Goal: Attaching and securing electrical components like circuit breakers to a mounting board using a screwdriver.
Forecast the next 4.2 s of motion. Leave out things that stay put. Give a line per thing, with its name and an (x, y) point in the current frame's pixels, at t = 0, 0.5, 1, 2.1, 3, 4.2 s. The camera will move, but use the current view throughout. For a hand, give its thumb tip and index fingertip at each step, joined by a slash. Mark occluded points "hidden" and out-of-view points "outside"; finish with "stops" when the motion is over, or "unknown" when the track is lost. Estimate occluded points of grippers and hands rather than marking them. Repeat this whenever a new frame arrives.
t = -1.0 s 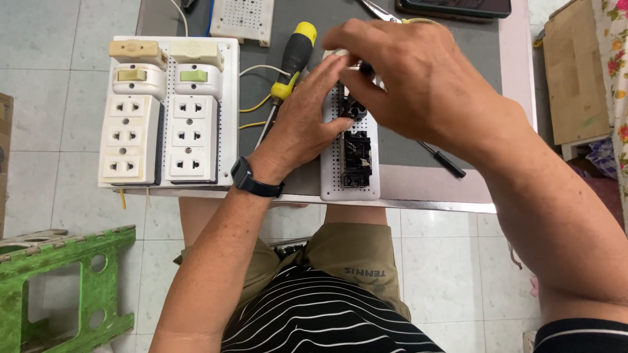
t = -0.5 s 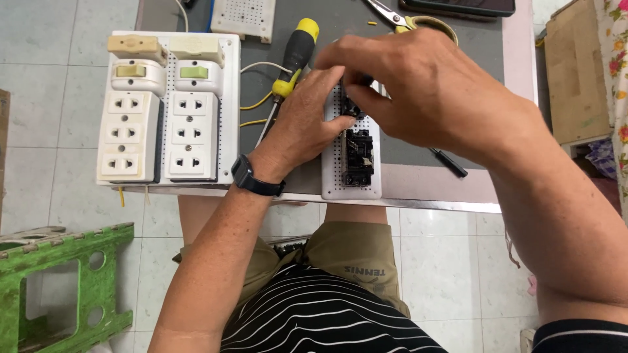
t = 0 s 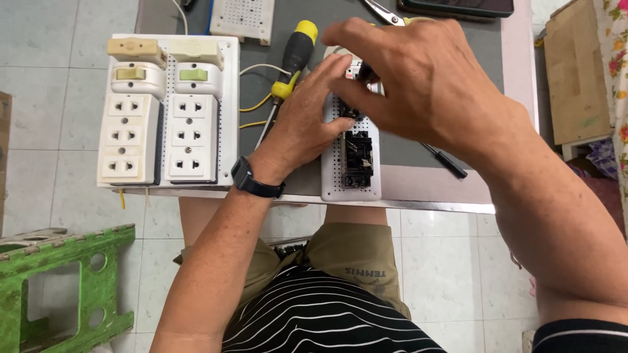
screwdriver with black and blue handle: (366, 73) (371, 70) (365, 72) (403, 24) (374, 20) (384, 21)
left hand: (352, 123)/(349, 54) (351, 123)/(351, 56) (352, 123)/(350, 54) (357, 125)/(350, 54) (365, 119)/(352, 55) (355, 125)/(349, 56)
right hand: (340, 69)/(331, 42) (355, 58)/(340, 43) (342, 62)/(336, 42) (405, 25)/outside (341, 9)/outside (366, 3)/outside

